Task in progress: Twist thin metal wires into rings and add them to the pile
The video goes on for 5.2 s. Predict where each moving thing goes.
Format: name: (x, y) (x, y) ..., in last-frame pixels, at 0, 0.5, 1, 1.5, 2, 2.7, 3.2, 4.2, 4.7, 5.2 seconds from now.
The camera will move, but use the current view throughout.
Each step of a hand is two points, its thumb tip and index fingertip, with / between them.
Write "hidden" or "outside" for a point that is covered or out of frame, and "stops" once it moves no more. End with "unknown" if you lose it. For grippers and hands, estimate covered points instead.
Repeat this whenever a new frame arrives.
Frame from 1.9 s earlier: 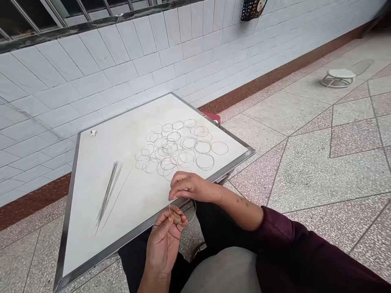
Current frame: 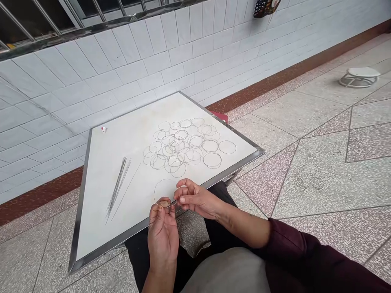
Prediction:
thin metal wire ring: (167, 194) (166, 190) (167, 191) (167, 193) (169, 192) (166, 193) (167, 193) (166, 194) (184, 199) (187, 204)
left hand: (162, 205)/(161, 207) (162, 202)/(161, 204) (162, 201)/(162, 203) (165, 201)/(165, 202) (167, 201)/(168, 202) (165, 200)/(164, 204) (164, 202)/(164, 205) (160, 203)/(160, 205) (176, 204)/(178, 205) (177, 204)/(182, 207)
right hand: (179, 203)/(177, 189) (171, 204)/(175, 198) (171, 202)/(172, 200) (170, 203)/(171, 203) (173, 203)/(173, 204) (171, 203)/(170, 203) (171, 204)/(170, 204) (175, 206)/(171, 209) (179, 193)/(175, 193) (181, 201)/(180, 206)

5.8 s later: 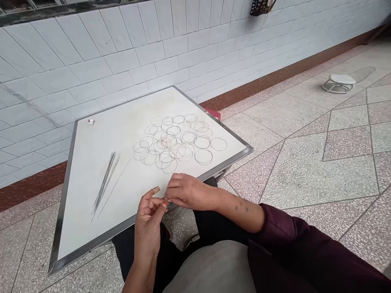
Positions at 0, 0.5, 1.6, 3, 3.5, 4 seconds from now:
thin metal wire ring: (176, 205) (174, 207) (164, 195) (161, 186) (152, 179) (150, 177)
left hand: (166, 200)/(158, 188) (167, 201)/(155, 186) (154, 189)/(149, 178) (169, 190)/(154, 178) (160, 183)/(146, 171) (157, 183)/(144, 172)
right hand: (168, 200)/(167, 202) (166, 204)/(165, 205) (166, 178)/(163, 180) (167, 176)/(165, 176) (156, 171)/(155, 173) (156, 167)/(154, 169)

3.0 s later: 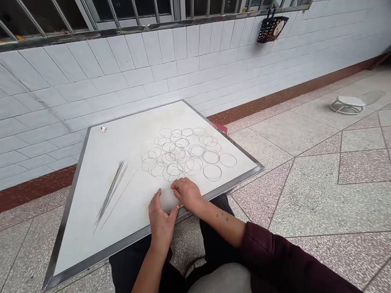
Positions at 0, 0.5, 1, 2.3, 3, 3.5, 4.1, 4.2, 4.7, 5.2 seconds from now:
thin metal wire ring: (169, 200) (160, 191) (158, 190) stops
thin metal wire: (119, 199) (119, 199) (119, 199) (119, 199) (119, 199) (127, 185) (133, 213) (148, 220) (173, 222) (175, 222)
left hand: (177, 204)/(162, 190) (167, 197)/(154, 183) (164, 195)/(152, 183) (164, 190)/(151, 179) (119, 203)/(118, 194) (122, 196)/(117, 181) (138, 207)/(135, 190) (152, 212)/(147, 195) (168, 222)/(164, 205) (164, 217)/(162, 206)
right hand: (175, 189)/(173, 189) (164, 182)/(162, 185) (163, 179)/(161, 180) (176, 185)/(170, 185) (173, 202)/(167, 202) (171, 202)/(167, 203) (172, 202)/(167, 202) (172, 203)/(167, 203) (178, 203)/(179, 204) (185, 198)/(185, 200)

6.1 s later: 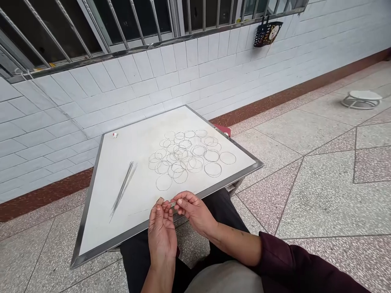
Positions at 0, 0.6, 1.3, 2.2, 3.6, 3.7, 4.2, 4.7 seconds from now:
thin metal wire: (170, 203) (152, 220) (161, 215) (164, 211) (177, 207) stops
left hand: (160, 205)/(159, 201) (152, 208)/(152, 203) (156, 208)/(157, 202) (172, 213)/(181, 210) (175, 215)/(174, 196) (174, 215)/(173, 196) (173, 214)/(175, 202) (172, 213)/(176, 204)
right hand: (177, 201)/(175, 200) (176, 206)/(173, 206) (183, 200)/(173, 199) (184, 214)/(171, 198) (186, 217)/(176, 210) (187, 218)/(176, 209) (186, 216)/(175, 209) (185, 213)/(175, 210)

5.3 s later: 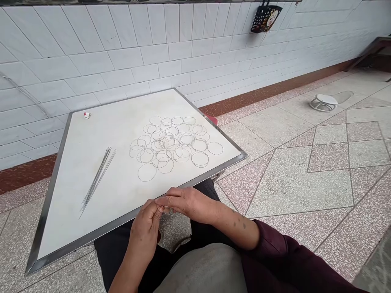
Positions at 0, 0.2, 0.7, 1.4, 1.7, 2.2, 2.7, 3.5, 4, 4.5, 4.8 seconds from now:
thin metal wire: (170, 213) (172, 214) (174, 217) (175, 218) (175, 218) (165, 209) (159, 201) (164, 153) (156, 150) stops
left hand: (162, 206)/(169, 213) (164, 206)/(169, 217) (153, 205)/(167, 217) (164, 214)/(165, 218) (163, 213)/(164, 213) (151, 206)/(150, 206) (147, 196)/(147, 198) (158, 150)/(154, 153) (149, 148)/(146, 152) stops
right hand: (169, 208)/(156, 204) (167, 210)/(159, 205) (171, 206)/(160, 208) (168, 209)/(163, 208) (167, 207)/(160, 208) (155, 198)/(149, 203) (147, 189)/(145, 195) (156, 145)/(153, 148) (152, 141)/(153, 145) (155, 139)/(154, 144) (156, 137)/(156, 144)

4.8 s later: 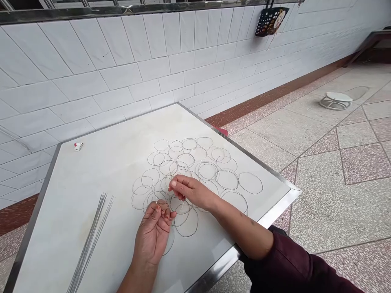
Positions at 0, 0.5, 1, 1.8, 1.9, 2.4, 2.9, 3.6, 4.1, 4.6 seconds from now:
thin metal wire: (171, 203) (167, 196) (167, 194) (157, 194) stops
left hand: (163, 206)/(157, 211) (160, 205)/(156, 211) (159, 205)/(156, 211) (147, 202)/(148, 206) (147, 202)/(148, 206) (148, 202)/(149, 206) (148, 203)/(149, 207) (148, 203)/(148, 208) (145, 202)/(146, 207) (146, 203)/(145, 209)
right hand: (171, 183)/(171, 192) (174, 177)/(169, 191) (174, 177)/(168, 191) (160, 209)/(160, 208) (160, 209)/(162, 209) (162, 206)/(164, 204) (162, 206)/(166, 205) (162, 204)/(167, 202) (163, 202)/(164, 202) (168, 192)/(168, 201)

